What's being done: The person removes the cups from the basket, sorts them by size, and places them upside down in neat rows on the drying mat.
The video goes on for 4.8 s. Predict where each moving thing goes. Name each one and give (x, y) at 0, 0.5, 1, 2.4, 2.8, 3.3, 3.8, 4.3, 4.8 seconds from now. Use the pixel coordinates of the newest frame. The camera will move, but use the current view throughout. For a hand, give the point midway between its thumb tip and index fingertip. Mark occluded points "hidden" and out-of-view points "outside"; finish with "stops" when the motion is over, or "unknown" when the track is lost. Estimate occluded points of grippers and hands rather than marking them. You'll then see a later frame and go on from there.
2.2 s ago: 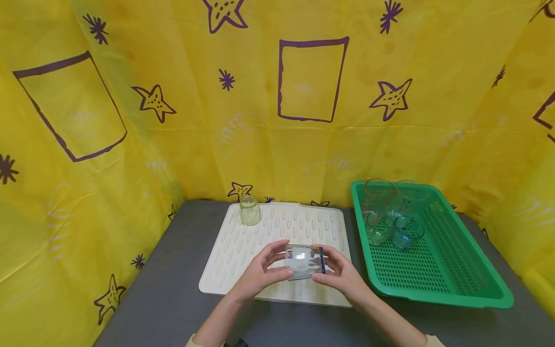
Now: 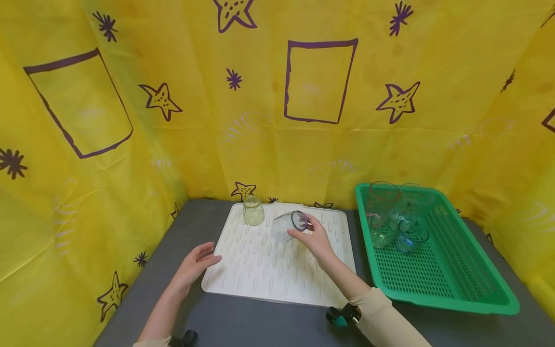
blue-gray transparent glass cup: (290, 227) (287, 220) (286, 218) (279, 212) stops
right hand: (292, 223) (287, 219) (285, 214) (277, 209) (276, 208) (275, 208) (275, 208) (281, 210) (288, 213)

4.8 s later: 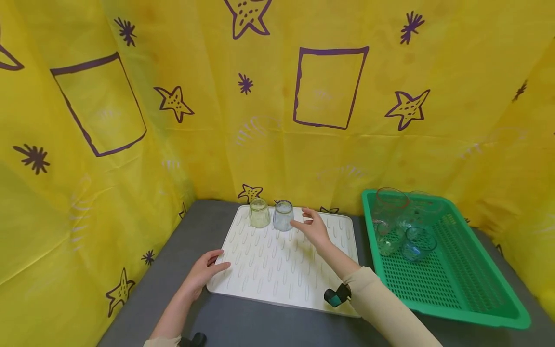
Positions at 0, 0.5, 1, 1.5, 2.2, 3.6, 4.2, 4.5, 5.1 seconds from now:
right hand: (294, 216) (298, 221) (303, 228) (325, 228) (365, 229) (419, 226) (426, 228) (426, 231) (421, 237)

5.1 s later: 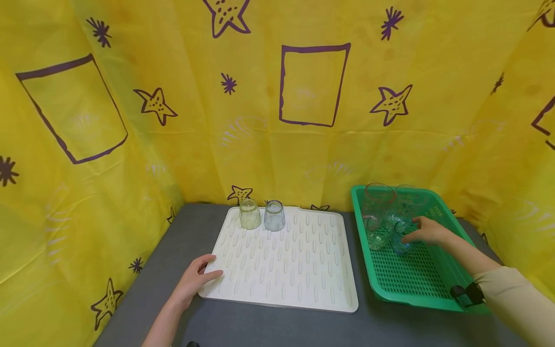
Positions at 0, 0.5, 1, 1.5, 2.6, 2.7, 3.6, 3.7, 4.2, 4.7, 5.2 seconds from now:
blue-gray transparent glass cup: (406, 237) (406, 237) (409, 234) (411, 226) (407, 222) (406, 222) (371, 232) (367, 233) (346, 240) (332, 249) (323, 255)
right hand: (409, 230) (408, 232) (414, 227) (414, 219) (412, 213) (410, 213) (375, 221) (370, 223) (346, 232) (330, 241) (319, 249)

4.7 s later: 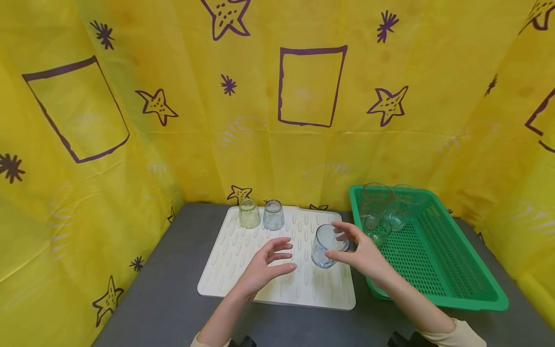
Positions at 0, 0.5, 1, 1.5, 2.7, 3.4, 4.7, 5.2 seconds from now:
blue-gray transparent glass cup: (329, 246) (320, 252) (314, 257) (312, 260) (307, 257) (308, 258) (310, 275) (310, 273)
left hand: (289, 253) (300, 256) (305, 258) (307, 260) (299, 255) (299, 257) (297, 269) (296, 268)
right hand: (327, 239) (316, 247) (309, 251) (306, 255) (312, 260) (310, 263) (309, 277) (311, 273)

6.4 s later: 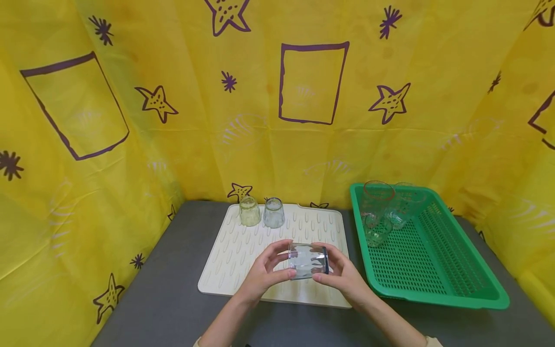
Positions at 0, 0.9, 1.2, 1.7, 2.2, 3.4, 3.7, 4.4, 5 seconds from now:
blue-gray transparent glass cup: (308, 261) (302, 258) (301, 251) (302, 241) (302, 229) (302, 216) (302, 215) stops
left hand: (290, 258) (275, 261) (256, 260) (226, 255) (208, 251) (209, 256) stops
right hand: (310, 262) (306, 254) (305, 248) (304, 237) (304, 225) (301, 211) (300, 212) (296, 211) (295, 211)

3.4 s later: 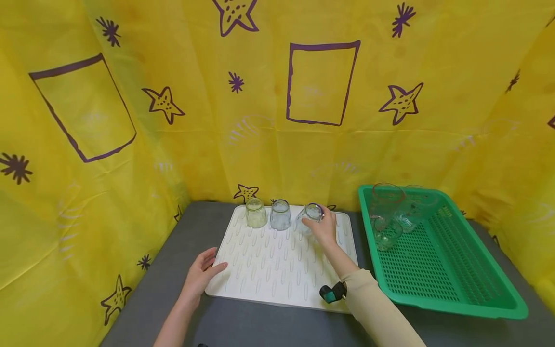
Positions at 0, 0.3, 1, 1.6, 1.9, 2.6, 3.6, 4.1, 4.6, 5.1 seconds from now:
right hand: (308, 214) (307, 214) (303, 213) (302, 213) (302, 213) (307, 211) (322, 209) (351, 212) (376, 211) (391, 212)

